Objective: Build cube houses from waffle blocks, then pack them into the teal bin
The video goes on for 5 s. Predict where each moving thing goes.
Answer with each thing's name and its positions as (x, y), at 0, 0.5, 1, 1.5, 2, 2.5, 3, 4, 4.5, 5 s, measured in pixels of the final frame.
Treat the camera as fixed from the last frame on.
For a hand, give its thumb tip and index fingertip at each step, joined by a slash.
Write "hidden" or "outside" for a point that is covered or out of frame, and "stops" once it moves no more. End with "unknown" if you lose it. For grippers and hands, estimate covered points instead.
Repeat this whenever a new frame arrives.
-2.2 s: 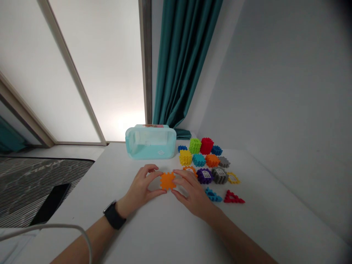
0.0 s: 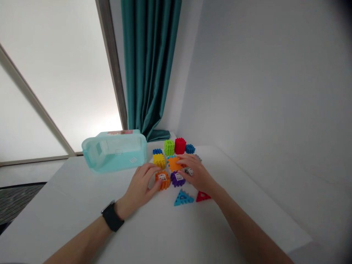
flat orange waffle tile: (175, 164) (187, 156) stops
left hand: (159, 179)/(162, 172) (155, 182)/(160, 175) (153, 179)/(158, 174) (154, 179)/(159, 175) (154, 180)/(160, 175) (155, 180)/(160, 176) (155, 176)/(158, 172) (103, 189)/(110, 179) (110, 195)/(112, 179) (109, 193)/(112, 180)
right hand: (180, 171)/(176, 166) (192, 160)/(189, 155) (191, 161)/(188, 157) (191, 162)/(188, 158) (191, 162)/(188, 158) (191, 160)/(187, 155) (175, 170)/(171, 167) (121, 175)/(116, 167) (117, 160)/(116, 152) (118, 159)/(116, 153)

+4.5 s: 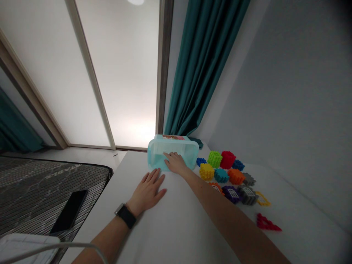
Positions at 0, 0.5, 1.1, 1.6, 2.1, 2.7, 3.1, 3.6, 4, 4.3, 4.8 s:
small white window insert: hidden hidden hidden hidden hidden (172, 191) (172, 191) (173, 195) (174, 198) (176, 197) (178, 196)
left hand: (165, 192)/(165, 178) (164, 190)/(165, 178) (163, 190)/(164, 179) (163, 190)/(164, 178) (166, 196)/(170, 182) (168, 199)/(170, 187) (166, 195)/(166, 189) (172, 200)/(171, 195) (175, 205)/(175, 195) (174, 206)/(176, 193) (174, 203)/(176, 192)
right hand: (165, 161)/(164, 154) (166, 160)/(164, 154) (165, 162)/(162, 158) (168, 183)/(163, 172) (178, 196)/(178, 182) (184, 207)/(176, 198) (185, 209)/(176, 200) (183, 204)/(174, 198) (183, 203)/(174, 200) (187, 200)/(179, 198) (189, 199)/(180, 198)

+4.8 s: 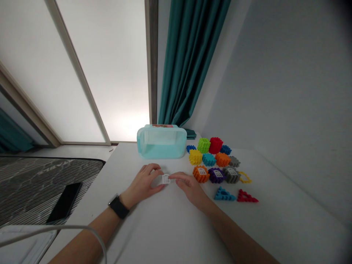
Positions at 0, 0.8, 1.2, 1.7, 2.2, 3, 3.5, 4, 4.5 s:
small white window insert: (166, 179) (170, 179) (170, 179) (170, 179) (170, 181) (170, 182) (190, 200) (190, 202) (187, 202)
left hand: (163, 185)/(164, 175) (166, 184)/(168, 176) (166, 185)/(168, 176) (167, 185)/(168, 175) (169, 187)/(170, 178) (170, 192)/(170, 178) (168, 193)/(172, 187) (168, 192)/(172, 187) (178, 215)/(188, 208)
right hand: (176, 180)/(168, 180) (173, 184)/(170, 174) (173, 184)/(170, 174) (173, 185)/(170, 175) (176, 183)/(169, 176) (173, 188)/(170, 184) (192, 198)/(188, 200) (200, 213)/(187, 211) (200, 213)/(186, 208)

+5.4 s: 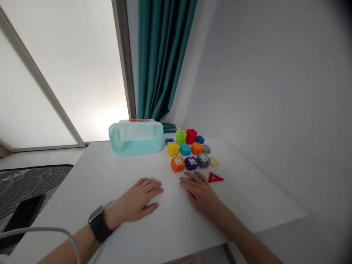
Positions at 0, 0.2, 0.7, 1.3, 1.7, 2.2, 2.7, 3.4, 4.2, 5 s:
small white window insert: (156, 164) (156, 164) (156, 164) (156, 164) (144, 176) (142, 174) (150, 172) (145, 177) (147, 181) (147, 182)
left hand: (157, 205)/(166, 194) (157, 205)/(165, 195) (154, 187)/(157, 171) (142, 182)/(142, 175) (142, 183)/(141, 176) (145, 174)/(142, 174) (142, 171)/(143, 173) (140, 180)/(141, 183) (147, 185)/(149, 176) (147, 187)/(148, 176)
right hand: (189, 190)/(179, 187) (189, 189)/(179, 185) (168, 198)/(160, 196) (152, 184)/(150, 184) (151, 181)/(145, 177) (149, 176)/(150, 180) (151, 172)/(156, 178) (147, 178)/(150, 176) (149, 180)/(150, 171) (146, 178)/(146, 184)

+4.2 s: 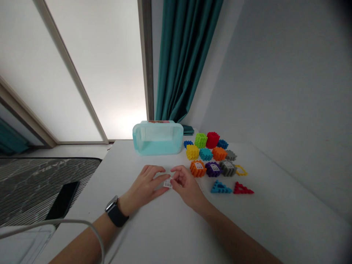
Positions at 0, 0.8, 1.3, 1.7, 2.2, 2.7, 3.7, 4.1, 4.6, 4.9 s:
small white window insert: (168, 183) (169, 184) (169, 181) (164, 179) (166, 181) (168, 182) (201, 186) stops
left hand: (168, 186)/(170, 178) (167, 188)/(170, 178) (167, 186)/(166, 178) (163, 183)/(163, 175) (166, 185)/(166, 176) (167, 186)/(167, 178) (192, 199)/(195, 190) (193, 197)/(196, 187) (193, 198)/(199, 189) (193, 198)/(199, 189)
right hand: (170, 181)/(171, 173) (168, 180)/(167, 186) (169, 177)/(173, 183) (166, 180)/(167, 184) (167, 179)/(170, 185) (173, 189)/(170, 179) (206, 190)/(200, 182) stops

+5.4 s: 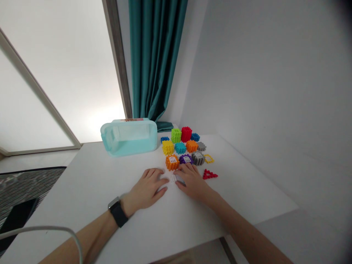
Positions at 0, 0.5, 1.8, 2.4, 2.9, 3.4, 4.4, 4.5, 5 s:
left hand: (166, 190)/(170, 184) (166, 190)/(170, 183) (161, 187)/(164, 184) (126, 181)/(130, 176) (126, 181)/(131, 172) (128, 183)/(130, 170) (128, 180)/(131, 169) (128, 180)/(131, 169) (116, 167)/(119, 166)
right hand: (177, 181)/(174, 176) (177, 182)/(174, 176) (176, 186)/(170, 184) (143, 192)/(138, 184) (135, 182)/(133, 170) (138, 182)/(136, 170) (142, 179)/(137, 172) stops

